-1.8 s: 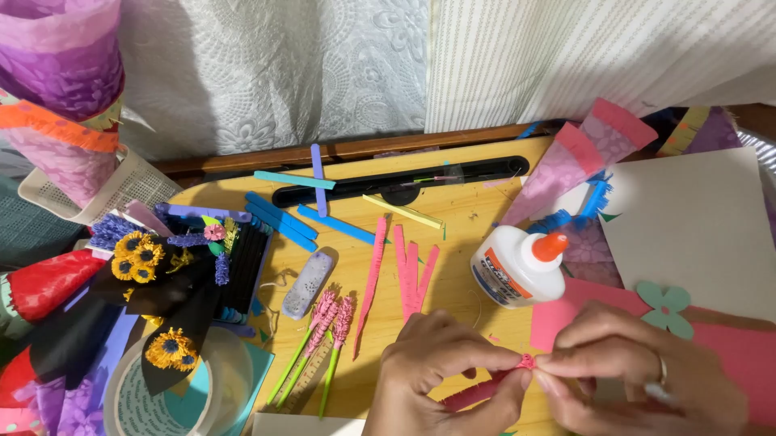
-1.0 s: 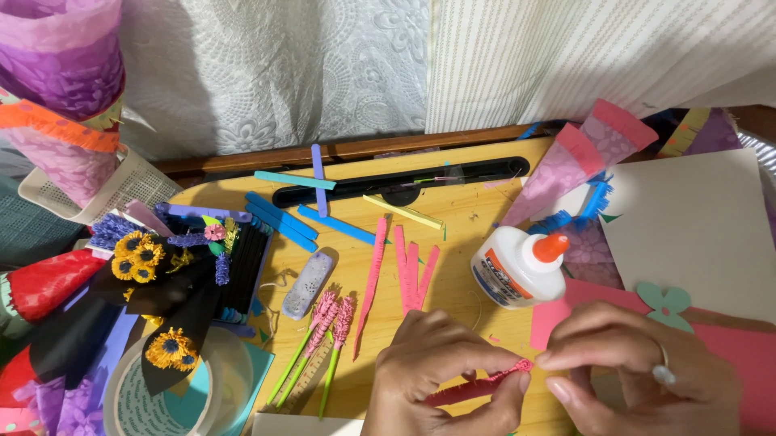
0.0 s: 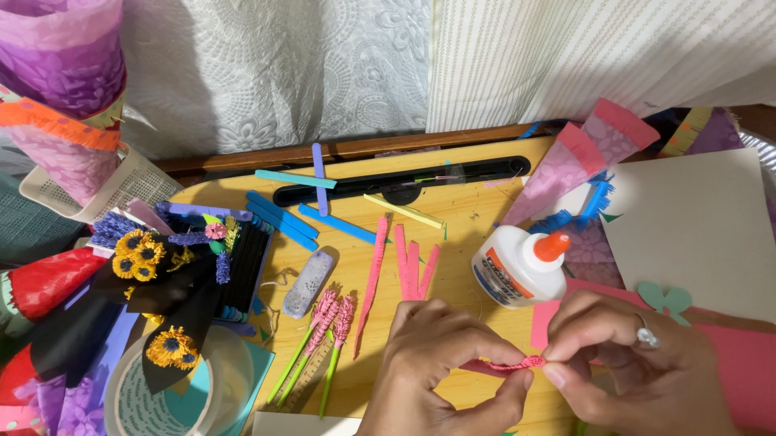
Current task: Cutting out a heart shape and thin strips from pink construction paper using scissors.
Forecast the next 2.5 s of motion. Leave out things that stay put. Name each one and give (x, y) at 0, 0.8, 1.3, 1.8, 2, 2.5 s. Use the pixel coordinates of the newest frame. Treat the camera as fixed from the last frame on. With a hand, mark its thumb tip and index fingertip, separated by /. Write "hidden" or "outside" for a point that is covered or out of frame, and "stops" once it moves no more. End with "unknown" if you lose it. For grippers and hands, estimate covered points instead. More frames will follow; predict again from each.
fringed pink paper strip: (502, 367) (487, 378) (513, 359) (499, 379) (508, 380) (493, 370)
left hand: (529, 371)/(521, 369) (534, 372)/(528, 365) (535, 358)/(524, 358) (511, 374)/(523, 326) (499, 375)/(517, 342) (482, 369)/(494, 343)
right hand: (546, 368)/(550, 360) (541, 382)/(536, 362) (539, 369)/(540, 357) (515, 404)/(509, 363) (528, 380)/(519, 379) (557, 375)/(529, 360)

